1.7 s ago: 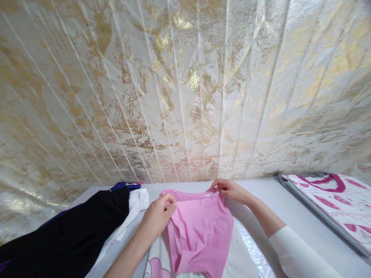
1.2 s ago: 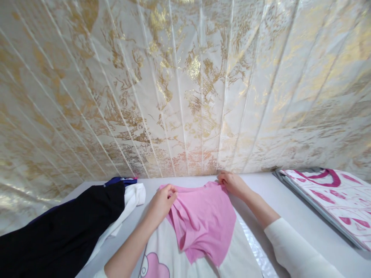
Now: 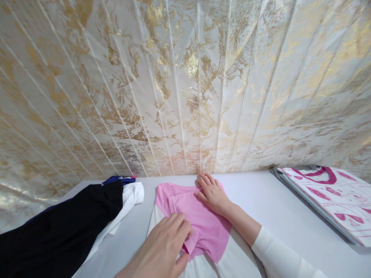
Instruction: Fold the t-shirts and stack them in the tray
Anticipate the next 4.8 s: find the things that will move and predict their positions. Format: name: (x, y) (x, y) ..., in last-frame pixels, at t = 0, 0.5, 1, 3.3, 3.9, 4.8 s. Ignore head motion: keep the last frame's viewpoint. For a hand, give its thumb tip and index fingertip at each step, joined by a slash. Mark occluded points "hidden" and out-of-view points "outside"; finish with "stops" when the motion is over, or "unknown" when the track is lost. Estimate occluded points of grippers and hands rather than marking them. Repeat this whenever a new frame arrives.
left hand: (183, 245)/(189, 243) (169, 252)/(175, 257) (182, 234)/(187, 237) unknown
right hand: (196, 193)/(196, 182) (195, 194)/(195, 182) (196, 191)/(196, 181) (176, 200)/(172, 199) (172, 189)/(170, 191) (172, 200)/(170, 200)

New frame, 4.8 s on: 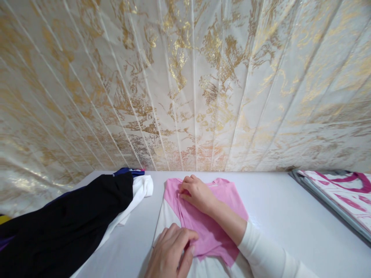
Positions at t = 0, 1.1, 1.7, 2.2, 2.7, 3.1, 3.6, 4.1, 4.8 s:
pink and white t-shirt: (206, 233) (213, 236) (208, 233) (207, 232) (207, 232) (207, 233) (207, 232) (213, 236) (209, 236)
left hand: (190, 246)/(197, 245) (203, 237)/(209, 214) (200, 217)/(196, 193) (193, 208)/(197, 193) (176, 202)/(193, 189) (179, 192)/(185, 196) (175, 190)/(184, 193) (211, 223)/(215, 204) (203, 216)/(204, 196)
right hand: (181, 195)/(179, 195) (220, 193)/(208, 185) (223, 196)/(228, 181) (203, 251)/(191, 237) (197, 252)/(190, 251) (191, 248)/(188, 254) (191, 251)/(186, 258) (232, 199)/(221, 199) (223, 198)/(224, 182)

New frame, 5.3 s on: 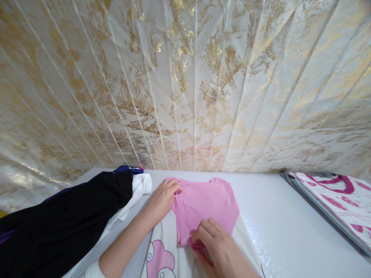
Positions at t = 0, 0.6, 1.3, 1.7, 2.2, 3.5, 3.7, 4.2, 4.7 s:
pink and white t-shirt: (202, 230) (202, 231) (202, 231) (201, 231) (201, 230) (205, 237) (206, 238) (207, 226) (205, 222)
left hand: (172, 194)/(182, 195) (177, 190)/(179, 193) (175, 187)/(179, 191) (175, 186)/(178, 190) (174, 187)/(178, 191) (202, 219)/(200, 196) (202, 214)/(200, 193) (202, 209)/(199, 189) (238, 216)/(228, 193)
right hand: (202, 250)/(192, 249) (191, 241)/(187, 244) (190, 243)/(186, 240) (193, 241)/(184, 241) (195, 254)/(178, 250) (216, 191)/(220, 178) (218, 188)/(221, 176) (235, 179)/(234, 170) (229, 177)/(229, 180)

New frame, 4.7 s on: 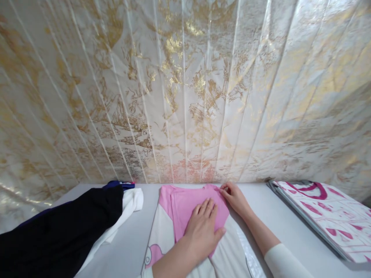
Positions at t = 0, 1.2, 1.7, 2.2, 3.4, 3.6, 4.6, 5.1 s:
left hand: (228, 229)/(219, 205) (227, 232)/(221, 206) (227, 232)/(221, 206) (227, 232)/(221, 207) (157, 190)/(164, 187) (159, 190)/(166, 188) (161, 188)/(161, 192) (156, 186)/(161, 188)
right hand: (220, 189)/(221, 191) (219, 186)/(216, 185) (216, 193)/(221, 194) (217, 189)/(219, 188) (198, 213)/(205, 196) stops

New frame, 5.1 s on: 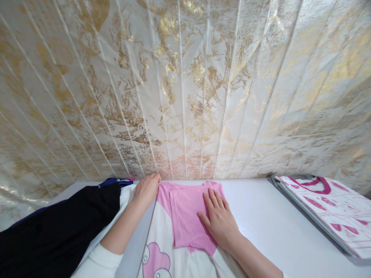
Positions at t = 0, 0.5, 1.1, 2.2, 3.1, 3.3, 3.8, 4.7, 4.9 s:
left hand: (154, 183)/(160, 184) (163, 184)/(161, 186) (157, 184)/(164, 184) (159, 184)/(164, 185) (160, 185)/(163, 184) (160, 184)/(162, 185) (158, 181)/(164, 180) (159, 179)/(159, 181) (161, 186)/(159, 183)
right hand: (198, 211)/(204, 193) (199, 212)/(204, 193) (199, 212)/(204, 193) (167, 187)/(163, 183) (166, 187)/(163, 180) (167, 187)/(164, 179) (165, 187)/(163, 176) (170, 185)/(165, 179) (171, 183)/(166, 177)

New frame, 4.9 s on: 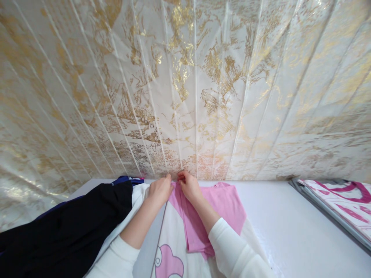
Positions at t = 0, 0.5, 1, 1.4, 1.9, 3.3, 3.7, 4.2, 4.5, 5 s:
pink and white t-shirt: (203, 237) (208, 240) (207, 240) (209, 239) (213, 242) (211, 241) stops
left hand: (171, 185)/(170, 182) (180, 201)/(183, 195) (192, 215)/(188, 194) (191, 213)/(188, 193) (206, 260)/(216, 257) (195, 247)/(196, 249) (184, 218)/(186, 227) (188, 200)/(186, 205) (185, 195)/(185, 200) (184, 195)/(183, 195)
right hand: (181, 183)/(176, 177) (203, 198)/(193, 193) (207, 221)/(208, 198) (214, 205)/(217, 188) (216, 209)/(217, 191) (212, 212)/(217, 191) (208, 218)/(209, 195) (196, 238)/(200, 204) (198, 229)/(201, 204) (198, 242)/(200, 204)

